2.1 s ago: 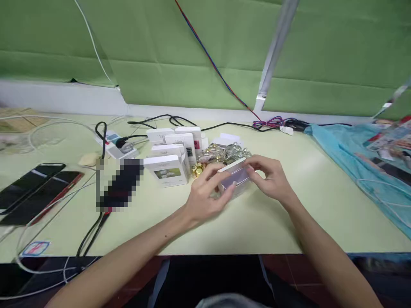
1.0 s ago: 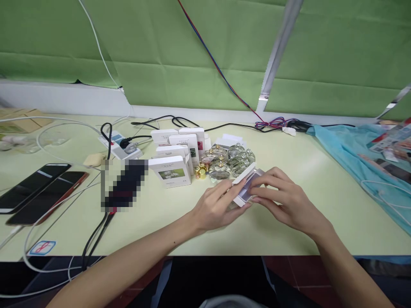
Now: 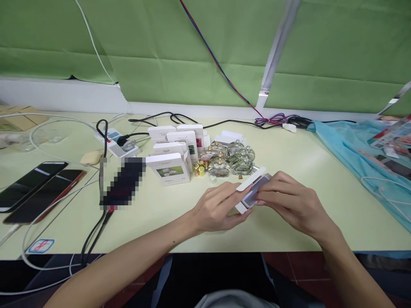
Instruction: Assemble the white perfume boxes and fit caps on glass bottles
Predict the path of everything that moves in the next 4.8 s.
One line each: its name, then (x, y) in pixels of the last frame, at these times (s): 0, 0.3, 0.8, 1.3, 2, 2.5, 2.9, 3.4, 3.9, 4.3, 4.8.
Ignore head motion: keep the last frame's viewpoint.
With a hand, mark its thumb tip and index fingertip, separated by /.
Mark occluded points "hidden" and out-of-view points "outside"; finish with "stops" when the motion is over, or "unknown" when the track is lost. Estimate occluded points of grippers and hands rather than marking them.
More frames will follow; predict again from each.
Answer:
white perfume box with yellow flower picture: (253, 192) (253, 191) (255, 191) (257, 191) (249, 182) (247, 182) (248, 183) (247, 183) (236, 181) (232, 184) (224, 183)
left hand: (249, 207)/(255, 188) (250, 208)/(254, 188) (249, 208)/(253, 192) (248, 206)/(251, 195) (242, 194)/(246, 187) (241, 193)/(247, 183) (242, 194)/(248, 182) (241, 195)/(246, 180) (230, 181)/(234, 177) (222, 171)/(226, 174) (219, 167)/(222, 168)
right hand: (262, 199)/(257, 203) (262, 200)/(255, 204) (261, 204)/(256, 199) (267, 202)/(261, 197) (259, 197)/(253, 186) (255, 194)/(249, 187) (252, 194)/(246, 190) (249, 196)/(245, 194) (258, 183)/(254, 177) (242, 187)/(244, 162) (229, 190)/(229, 175)

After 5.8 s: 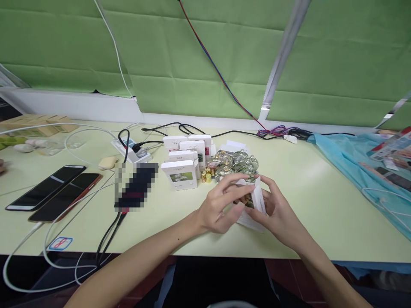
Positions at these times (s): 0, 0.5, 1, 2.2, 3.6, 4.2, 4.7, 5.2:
white perfume box with yellow flower picture: (249, 205) (216, 193) (191, 190) (179, 185) stops
white perfume box with yellow flower picture: hidden hidden hidden hidden (212, 140) (242, 132) (241, 164) (237, 167)
left hand: (241, 208)/(258, 189) (262, 269)/(264, 247) (265, 256)/(248, 248) (255, 232)/(240, 235) (253, 223)/(238, 227) (252, 221)/(237, 226) (249, 212)/(253, 213) (248, 195)/(250, 188)
right hand: (247, 206)/(253, 177) (219, 202)/(225, 182) (195, 197)/(204, 189) (215, 149)/(220, 164) (220, 136)/(215, 139) (267, 134)/(262, 133) (270, 160)/(268, 160) (266, 166)/(263, 166)

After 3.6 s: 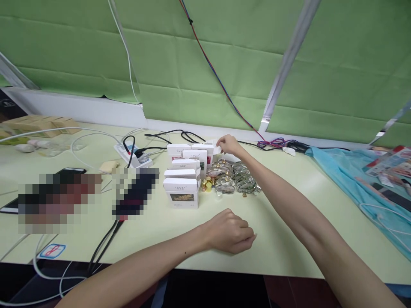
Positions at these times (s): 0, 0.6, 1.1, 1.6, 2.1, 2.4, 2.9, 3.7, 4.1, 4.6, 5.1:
white perfume box with yellow flower picture: (214, 149) (244, 143) (242, 174) (239, 177) (232, 178) (231, 174) (245, 186) (247, 191) (251, 187) (255, 184) (257, 184)
left hand: (253, 235)/(238, 239) (252, 234)/(237, 239) (249, 224)/(253, 225) (248, 206)/(251, 199) (239, 190)/(243, 187) (239, 188)/(240, 192) (246, 195)/(242, 207) (240, 187)/(241, 194) (246, 196)/(235, 181) (248, 204)/(239, 178) (249, 202)/(238, 176)
right hand: (222, 145)/(216, 148) (267, 146)/(263, 145) (271, 172)/(269, 171) (267, 178)/(264, 177) (266, 181)/(263, 179) (262, 181)/(261, 180) (271, 173)/(265, 180) (261, 182)/(253, 190) (263, 179)/(258, 187) (267, 177)/(261, 183) (278, 172)/(256, 172)

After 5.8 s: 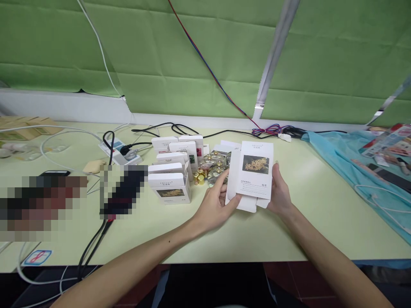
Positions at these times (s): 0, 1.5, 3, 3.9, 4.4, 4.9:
left hand: (243, 195)/(231, 168) (250, 205)/(240, 176) (245, 205)/(247, 180) (246, 201)/(240, 174) (245, 195)/(230, 169) (246, 199)/(231, 168)
right hand: (273, 161)/(246, 162) (262, 173)/(240, 172) (272, 178)/(238, 173) (258, 176)/(244, 173) (255, 178)/(241, 167) (260, 171)/(241, 163)

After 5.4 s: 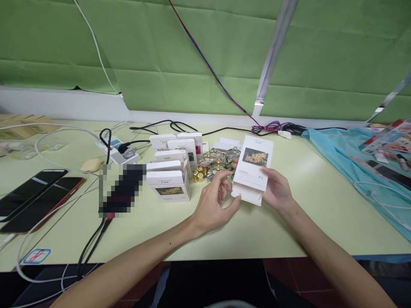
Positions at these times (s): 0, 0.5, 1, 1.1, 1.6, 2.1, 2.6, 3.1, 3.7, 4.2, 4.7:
right hand: (260, 167)/(243, 158) (257, 167)/(244, 156) (255, 170)/(240, 157) (254, 171)/(239, 158) (251, 174)/(240, 161) (252, 173)/(239, 160) (260, 168)/(244, 156) (261, 166)/(243, 157) (257, 169)/(241, 159) stops

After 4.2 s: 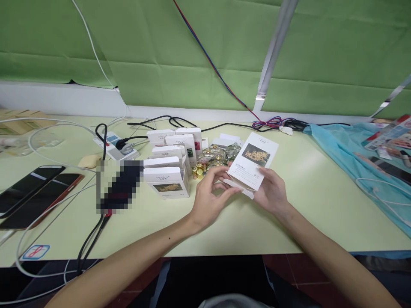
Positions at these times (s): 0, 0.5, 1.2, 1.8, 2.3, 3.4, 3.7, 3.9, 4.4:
right hand: (256, 166)/(241, 157) (257, 166)/(242, 155) (255, 167)/(241, 159) (252, 169)/(237, 165) (251, 170)/(236, 164) (250, 172)/(236, 163) (249, 172)/(236, 161) (249, 171)/(236, 160) (250, 171)/(236, 164)

